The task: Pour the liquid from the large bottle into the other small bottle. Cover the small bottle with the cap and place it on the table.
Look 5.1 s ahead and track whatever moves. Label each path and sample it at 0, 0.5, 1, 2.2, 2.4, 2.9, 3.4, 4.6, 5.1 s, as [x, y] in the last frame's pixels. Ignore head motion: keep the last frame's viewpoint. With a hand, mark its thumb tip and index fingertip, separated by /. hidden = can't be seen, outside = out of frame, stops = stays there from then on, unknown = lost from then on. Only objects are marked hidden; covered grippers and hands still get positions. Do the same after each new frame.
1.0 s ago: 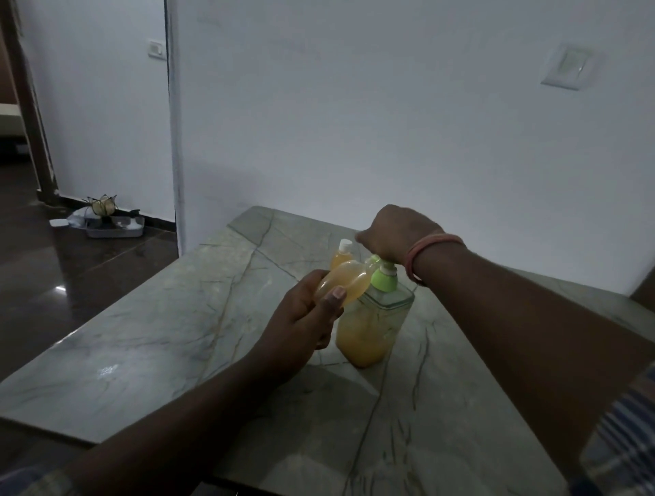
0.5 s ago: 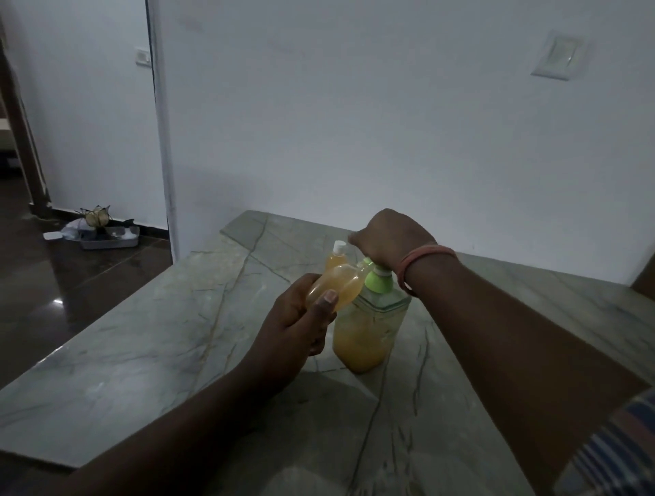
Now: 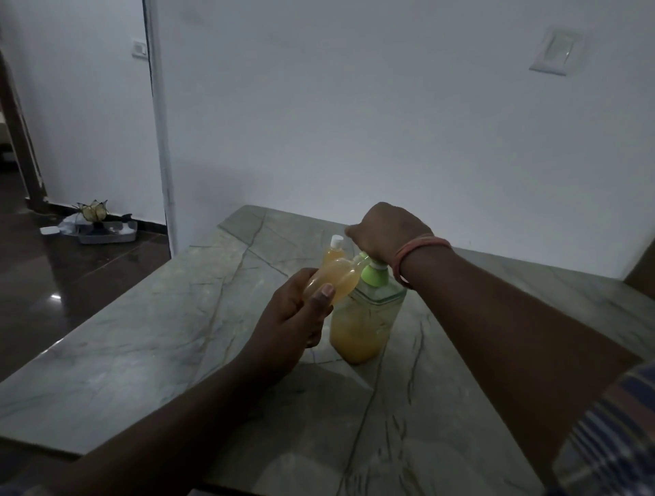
small oval clear bottle: [334, 280] [336, 280] [336, 281] [337, 281] [334, 280] [263, 242] [250, 248] [276, 269] [285, 274]
green bottle cap: hidden hidden hidden hidden hidden [276, 310] [283, 309] [291, 246] [294, 249]
left hand: [336, 288]/[339, 284] [337, 288]/[338, 288] [334, 288]/[336, 289] [335, 284]/[339, 287] [332, 283]/[338, 283] [263, 248]/[270, 247] [248, 255]/[248, 246] [274, 277]/[270, 264] [282, 282]/[278, 270]
right hand: [348, 232]/[366, 242] [351, 228]/[366, 239] [352, 230]/[365, 242] [360, 229]/[372, 245] [359, 221]/[375, 240] [307, 168]/[321, 204] [262, 301]/[276, 287] [296, 251]/[296, 231] [300, 252]/[290, 232]

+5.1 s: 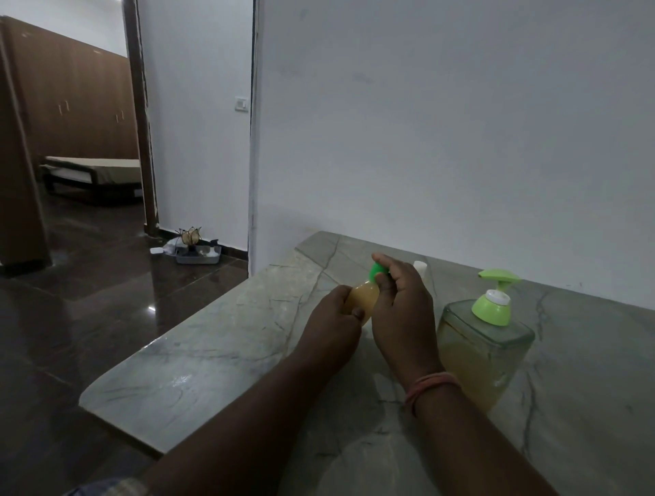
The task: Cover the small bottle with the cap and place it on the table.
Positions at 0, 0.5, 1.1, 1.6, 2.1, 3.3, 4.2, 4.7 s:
small oval clear bottle: [363, 298] [359, 291] [367, 295] [360, 300] [362, 304] [366, 278] stops
green bottle cap: [378, 271] [379, 267] [387, 271] [382, 272] [386, 280] [373, 254] stops
large bottle with green pump: [481, 357] [481, 357] [481, 357] [481, 357] [481, 357] [481, 357] [497, 377] [493, 298]
left hand: [361, 305]/[357, 293] [367, 303]/[371, 298] [372, 314]/[380, 303] [371, 311]/[375, 303] [370, 314]/[372, 301] [358, 291]/[348, 270] [496, 353]/[461, 322] [480, 293]/[485, 288]
right hand: [385, 273]/[375, 251] [370, 271]/[403, 250] [383, 264]/[382, 254] [371, 265]/[383, 262] [370, 265]/[376, 288] [369, 281]/[369, 295] [497, 372]/[555, 350] [485, 296]/[491, 287]

